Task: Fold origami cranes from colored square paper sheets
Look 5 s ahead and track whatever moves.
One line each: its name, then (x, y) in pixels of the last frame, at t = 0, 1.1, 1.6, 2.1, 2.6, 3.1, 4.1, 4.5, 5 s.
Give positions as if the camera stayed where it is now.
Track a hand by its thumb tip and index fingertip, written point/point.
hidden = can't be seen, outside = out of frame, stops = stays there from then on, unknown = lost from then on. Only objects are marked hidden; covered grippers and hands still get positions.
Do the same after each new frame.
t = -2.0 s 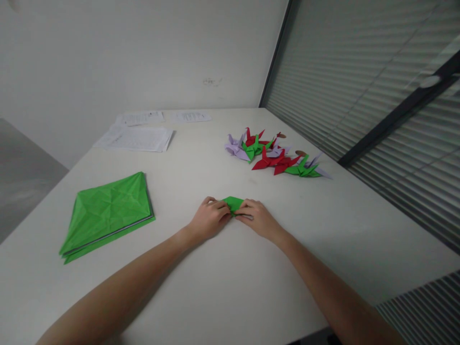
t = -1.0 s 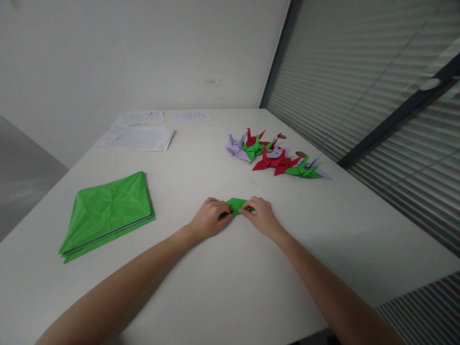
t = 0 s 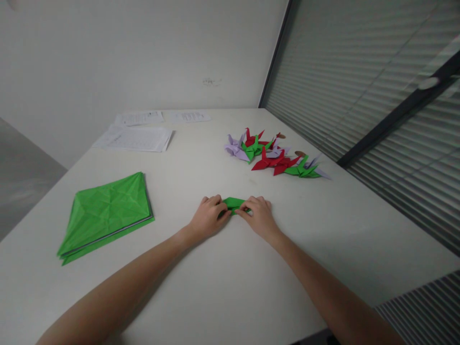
left hand: (231, 212)/(225, 215) (230, 210)/(223, 216) (227, 210)/(223, 215) (228, 211)/(223, 215) (233, 217)/(227, 218) (235, 222)/(230, 220) (232, 221)/(230, 219) (233, 225)/(233, 220) (234, 225)/(235, 218)

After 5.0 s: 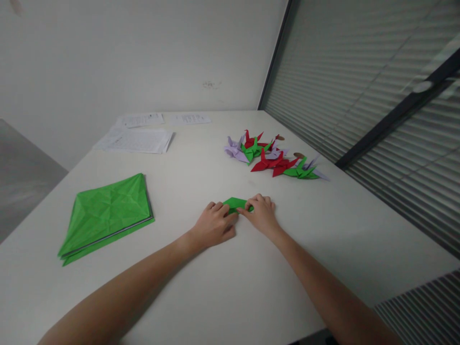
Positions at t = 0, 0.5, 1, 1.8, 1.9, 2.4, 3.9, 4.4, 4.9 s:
left hand: (234, 226)/(234, 219) (233, 227)/(236, 218) (232, 223)/(233, 216) (232, 223)/(234, 212) (232, 223)/(235, 212) (234, 225)/(237, 211) (234, 227)/(236, 208) stops
right hand: (238, 206)/(246, 211) (249, 204)/(255, 206) (247, 205)/(242, 204) (246, 212)/(238, 209) (243, 214)/(236, 208) (242, 217)/(236, 207) (240, 218)/(234, 208) unknown

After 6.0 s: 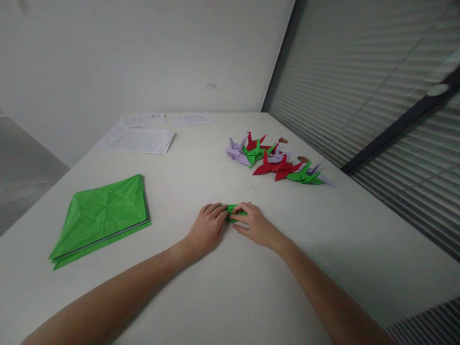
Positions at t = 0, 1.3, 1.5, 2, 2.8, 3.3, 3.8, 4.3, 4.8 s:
left hand: (222, 221)/(232, 214) (224, 216)/(224, 219) (224, 215)/(223, 218) (223, 213)/(222, 216) (224, 220)/(229, 216) (227, 223)/(229, 222) (229, 224)/(233, 218) (229, 225)/(234, 217) (228, 223)/(223, 225)
right hand: (233, 226)/(226, 220) (233, 213)/(233, 216) (233, 210)/(237, 214) (234, 208)/(238, 214) (240, 209)/(242, 214) (240, 210)/(244, 213) (240, 209)/(245, 213) (238, 209)/(244, 214) (236, 209)/(245, 214)

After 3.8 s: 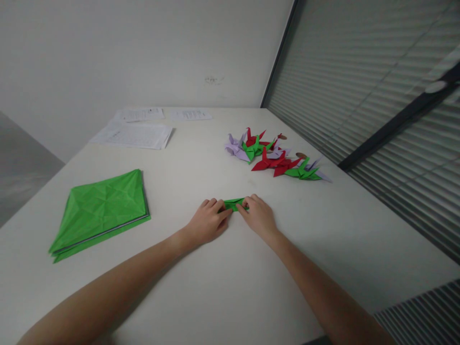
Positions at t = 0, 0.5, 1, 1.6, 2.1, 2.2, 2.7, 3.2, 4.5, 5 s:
left hand: (227, 219)/(232, 213) (227, 219)/(233, 212) (227, 218)/(221, 220) (228, 220)/(231, 216) (230, 223)/(234, 217) (230, 223)/(234, 217) (229, 223)/(234, 217) (230, 222)/(234, 214) (227, 220)/(232, 216) (228, 220)/(232, 217)
right hand: (239, 204)/(243, 208) (237, 204)/(243, 209) (235, 204)/(243, 209) (234, 204)/(243, 208) (236, 203)/(246, 208) (237, 203)/(247, 208) (245, 202)/(254, 206) (239, 211)/(231, 211) (236, 214)/(230, 212) (235, 213)/(231, 210)

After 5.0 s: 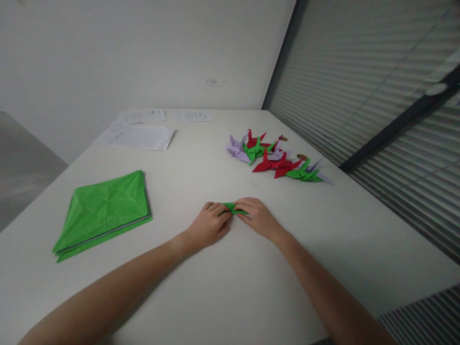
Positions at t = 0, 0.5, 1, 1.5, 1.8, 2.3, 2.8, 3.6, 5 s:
left hand: (229, 221)/(233, 218) (229, 221)/(234, 217) (228, 222)/(234, 218) (227, 219)/(235, 213) (221, 206)/(223, 206) (230, 210)/(227, 219) (229, 211)/(223, 217) (229, 209)/(230, 210) (229, 210)/(230, 207)
right hand: (236, 214)/(232, 211) (236, 214)/(232, 212) (236, 215)/(230, 212) (235, 215)/(232, 212) (240, 205)/(239, 203) (230, 209)/(231, 210) (232, 208)/(230, 209) (234, 207)/(231, 208) (231, 211)/(228, 210)

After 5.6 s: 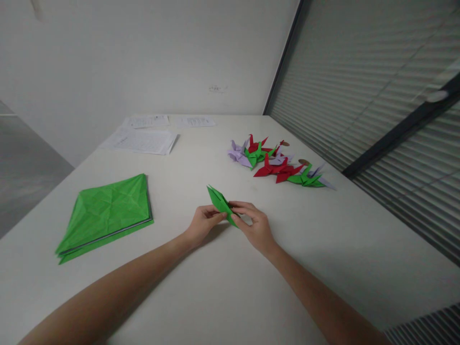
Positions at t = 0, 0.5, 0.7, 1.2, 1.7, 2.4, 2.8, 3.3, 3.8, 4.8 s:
folded green origami paper: (226, 211) (228, 211) (230, 214) (229, 214) (229, 214) (229, 216) (230, 216) (230, 218) (230, 221) (231, 230)
left hand: (229, 215)/(229, 213) (229, 214)/(229, 213) (228, 214)/(226, 215) (230, 214)/(226, 215) (230, 214)/(224, 216) (230, 214)/(224, 217) (229, 214)/(222, 210) (231, 215)/(228, 209) (230, 215)/(227, 213) (230, 214)/(229, 222)
right hand: (232, 215)/(228, 212) (232, 215)/(230, 213) (234, 214)/(232, 214) (230, 215)/(231, 218) (229, 214)/(232, 216) (229, 213)/(232, 217) (229, 213)/(233, 216) (230, 214)/(232, 213) (229, 214)/(233, 217) (225, 226)/(228, 232)

